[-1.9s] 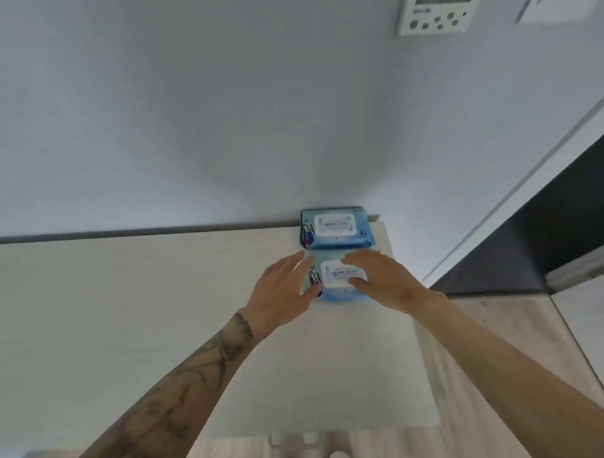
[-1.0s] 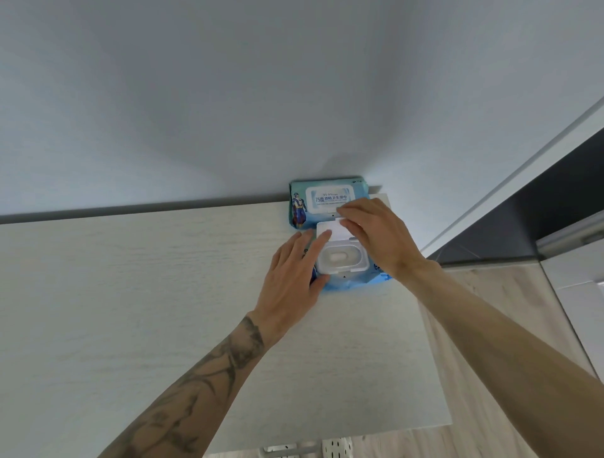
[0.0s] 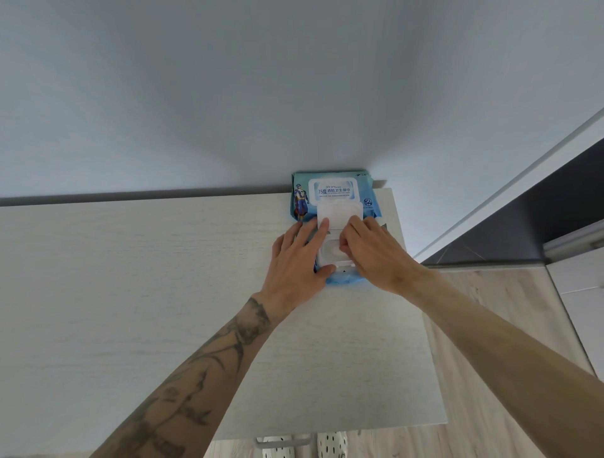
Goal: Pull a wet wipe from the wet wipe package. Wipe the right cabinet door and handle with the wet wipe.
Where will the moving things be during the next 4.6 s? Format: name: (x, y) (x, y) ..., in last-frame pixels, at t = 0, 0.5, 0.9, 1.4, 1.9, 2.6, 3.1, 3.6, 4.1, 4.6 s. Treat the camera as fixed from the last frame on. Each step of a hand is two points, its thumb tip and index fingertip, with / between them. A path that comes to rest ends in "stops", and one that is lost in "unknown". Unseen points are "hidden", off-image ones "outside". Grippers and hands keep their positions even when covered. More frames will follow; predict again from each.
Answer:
white wet wipe: hidden (340, 250) (343, 245) (339, 224) (373, 230) (370, 253) (348, 279) outside outside (296, 451)
left hand: (333, 263)/(319, 216) (333, 264)/(319, 216) (334, 263)/(319, 215) (333, 266)/(321, 225) (343, 250)/(331, 238) (340, 264)/(331, 246) (319, 289)/(307, 254) outside/(207, 399) (205, 457)/(201, 420) (219, 420)/(203, 401)
right hand: (342, 243)/(344, 237) (341, 250)/(344, 238) (347, 243)/(352, 240) (360, 218)/(364, 220) (389, 217)/(393, 219) (380, 248)/(383, 242) (361, 272)/(360, 265) outside/(304, 450) outside (315, 452)/outside

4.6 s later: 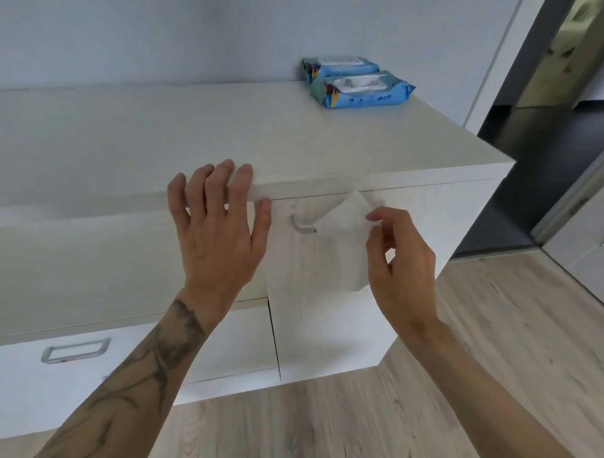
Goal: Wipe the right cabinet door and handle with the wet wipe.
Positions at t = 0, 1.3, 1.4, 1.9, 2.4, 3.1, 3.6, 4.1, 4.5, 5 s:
white wet wipe: (352, 229) (347, 243) (334, 244) (325, 243) (323, 246) (343, 239) (317, 240) (298, 246) (304, 240) (306, 244)
right hand: (376, 230)/(369, 220) (351, 227)/(352, 224) (339, 228)/(340, 223) (332, 230)/(331, 224) (328, 230)/(329, 224) (355, 224)/(348, 216) (324, 229)/(324, 225) (302, 226)/(303, 226) (293, 221)/(295, 223) (295, 221)/(297, 224)

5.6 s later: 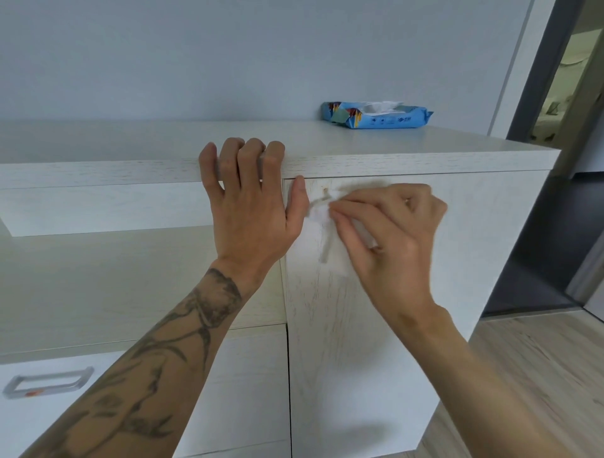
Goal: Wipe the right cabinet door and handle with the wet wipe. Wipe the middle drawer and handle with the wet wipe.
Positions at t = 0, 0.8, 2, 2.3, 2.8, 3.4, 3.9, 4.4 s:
white wet wipe: (332, 231) (328, 232) (399, 233) (359, 226) (380, 225) (279, 300) (92, 420) (62, 399)
left hand: (290, 175)/(268, 153) (288, 175)/(266, 152) (288, 172)/(265, 151) (288, 173)/(265, 152) (285, 172)/(262, 153) (201, 254)/(195, 206) outside outside
right hand: (343, 206)/(341, 204) (335, 202)/(334, 206) (411, 211)/(407, 197) (367, 211)/(364, 202) (398, 214)/(393, 209) (289, 267)/(287, 260) (99, 385)/(98, 379) (76, 394)/(70, 386)

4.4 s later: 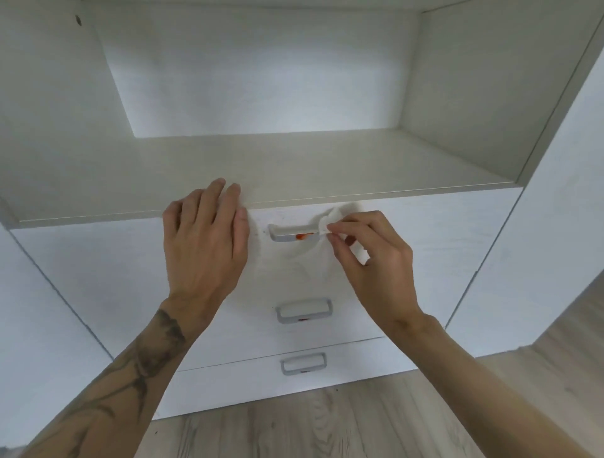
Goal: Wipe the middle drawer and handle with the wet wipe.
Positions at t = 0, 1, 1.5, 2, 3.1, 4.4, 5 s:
white wet wipe: (326, 243) (311, 245) (305, 249) (287, 250) (267, 250) stops
left hand: (232, 205)/(225, 186) (229, 210)/(222, 199) (229, 211)/(223, 201) (229, 210)/(222, 200) (229, 210)/(222, 200) (229, 210)/(222, 200) (229, 220)/(217, 198)
right hand: (339, 238)/(335, 229) (323, 236)/(323, 228) (321, 225)/(317, 222) (302, 233)/(302, 231) (279, 226)/(279, 238) (279, 227)/(281, 237) (275, 231)/(279, 236)

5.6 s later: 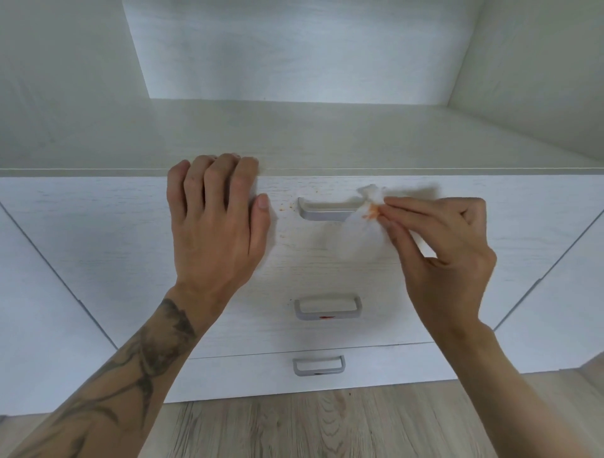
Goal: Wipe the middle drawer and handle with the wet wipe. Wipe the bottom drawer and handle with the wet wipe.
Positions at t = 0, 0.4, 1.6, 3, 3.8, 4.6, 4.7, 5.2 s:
white wet wipe: (363, 225) (376, 225) (301, 237) (290, 226) (390, 273) (336, 326) (333, 327) (329, 326)
left hand: (249, 190)/(235, 161) (249, 190)/(235, 162) (250, 190)/(238, 163) (251, 189)/(238, 163) (249, 200)/(233, 150) (261, 292)/(247, 259) stops
right hand: (393, 216)/(391, 208) (390, 217)/(391, 205) (325, 212)/(325, 213) (307, 196)/(307, 211) (418, 254)/(416, 256) (348, 318)/(347, 312) (344, 320)/(345, 313) (343, 317)/(341, 306)

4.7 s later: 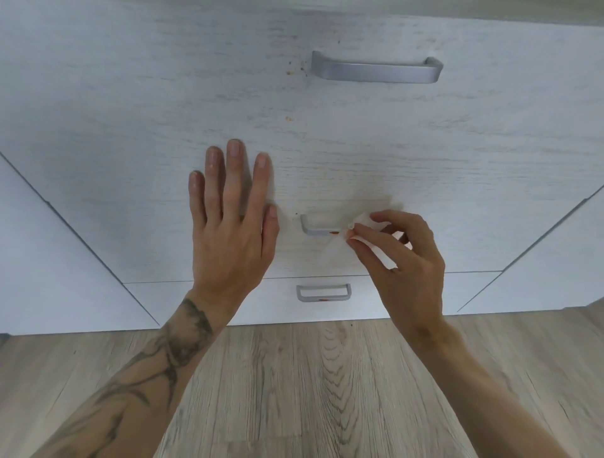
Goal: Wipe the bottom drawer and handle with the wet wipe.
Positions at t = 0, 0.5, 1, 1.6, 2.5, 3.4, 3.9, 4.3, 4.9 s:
white wet wipe: (344, 246) (340, 244) (339, 235) (336, 235) (319, 224) (338, 237) (355, 228) (323, 228) (321, 224)
right hand: (357, 238)/(359, 230) (356, 235)/(355, 222) (358, 235)/(358, 222) (352, 229)/(353, 227) (310, 229)/(312, 227) (357, 225)/(357, 226) (383, 225)/(375, 224) (335, 237)/(340, 227) (323, 229)/(327, 229)

